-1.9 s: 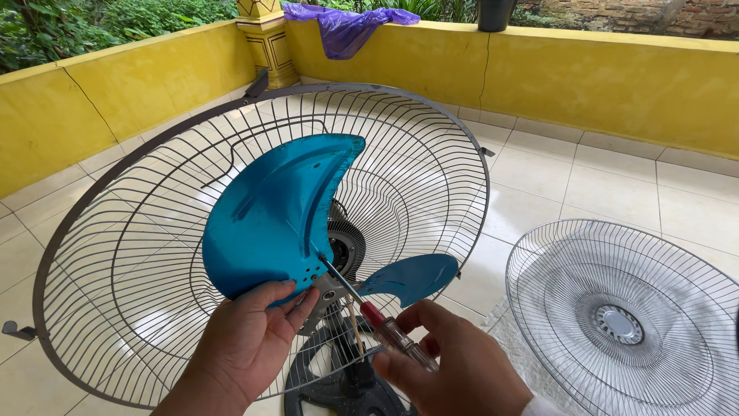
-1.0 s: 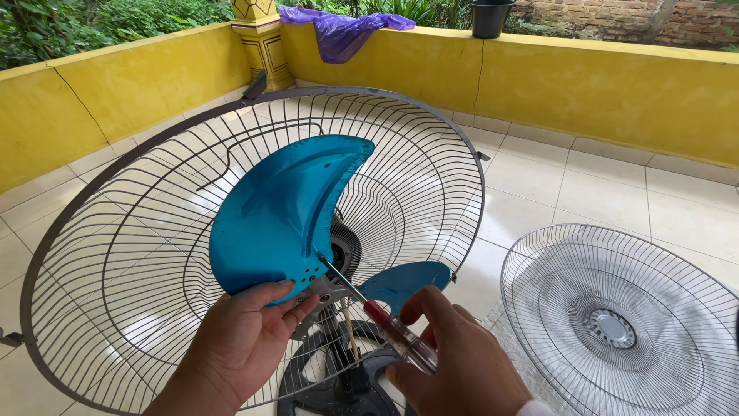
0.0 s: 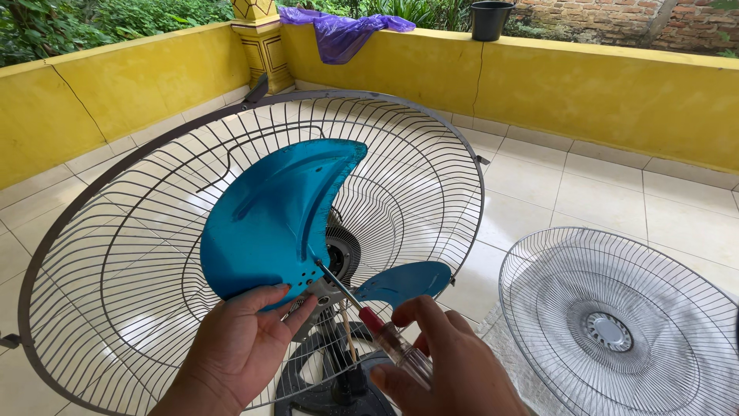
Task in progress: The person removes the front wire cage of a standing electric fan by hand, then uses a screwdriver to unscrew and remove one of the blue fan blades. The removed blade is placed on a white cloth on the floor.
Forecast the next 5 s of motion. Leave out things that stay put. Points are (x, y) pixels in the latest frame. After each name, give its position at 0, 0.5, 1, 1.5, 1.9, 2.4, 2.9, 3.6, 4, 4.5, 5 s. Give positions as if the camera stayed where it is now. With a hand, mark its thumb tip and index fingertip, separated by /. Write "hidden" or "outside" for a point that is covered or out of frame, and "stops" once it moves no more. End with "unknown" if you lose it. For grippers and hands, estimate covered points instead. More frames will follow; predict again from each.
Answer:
red and clear handled screwdriver: (374, 320) (379, 317) (371, 319) (363, 336) stops
right hand: (382, 357)/(401, 321) (392, 346)/(407, 325) (385, 368)/(395, 325) (369, 373)/(374, 336) (363, 367)/(367, 330) (366, 368)/(367, 338) (368, 366)/(373, 340) (382, 355)/(385, 347) (371, 383)/(390, 355) (369, 384)/(389, 363) (375, 385)/(388, 355)

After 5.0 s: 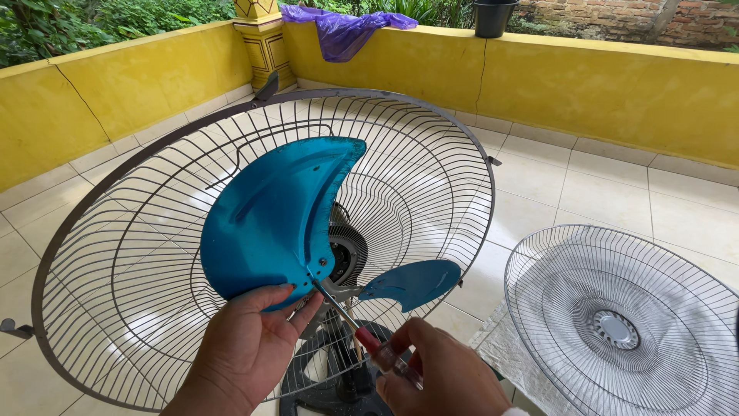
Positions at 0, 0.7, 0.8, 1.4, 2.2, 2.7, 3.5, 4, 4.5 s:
red and clear handled screwdriver: (367, 337) (373, 335) (373, 335) (383, 334) (369, 308) (356, 300) (365, 284) (374, 274) (367, 310)
blue fan blade: (275, 220) (273, 218) (272, 215) (272, 222) (302, 215) (303, 212) (321, 208) (332, 206) (340, 202)
left hand: (288, 279)/(286, 265) (291, 281)/(286, 264) (293, 283)/(288, 262) (288, 287)/(286, 266) (298, 279)/(308, 271) (294, 275)/(304, 273) (308, 271)/(312, 268) (316, 268)/(319, 269) (321, 270)/(324, 271)
right hand: (382, 386)/(395, 356) (380, 364)/(393, 341) (381, 357)/(388, 348) (401, 376)/(407, 334) (353, 259)/(344, 284) (337, 258)/(335, 275) (342, 258)/(344, 265) (355, 258)/(353, 263) (361, 272)/(351, 280)

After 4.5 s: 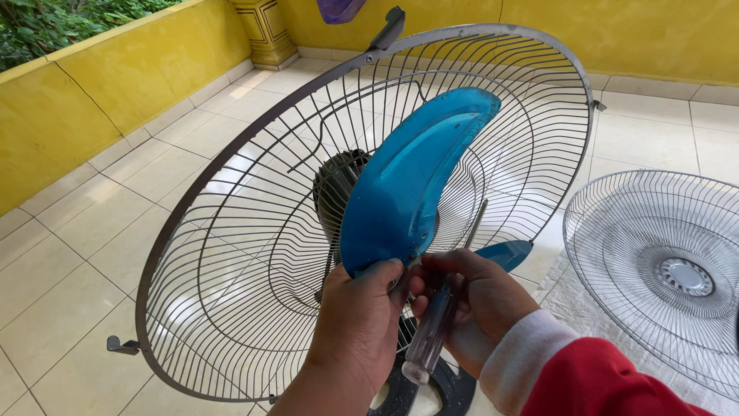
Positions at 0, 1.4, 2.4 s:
blue fan blade: (406, 179) (440, 184) (429, 183)
left hand: (396, 257)/(394, 256) (405, 259)/(423, 260) (395, 261)/(412, 260)
right hand: (435, 254)/(425, 263) (423, 258)/(422, 256) (413, 258)/(408, 263)

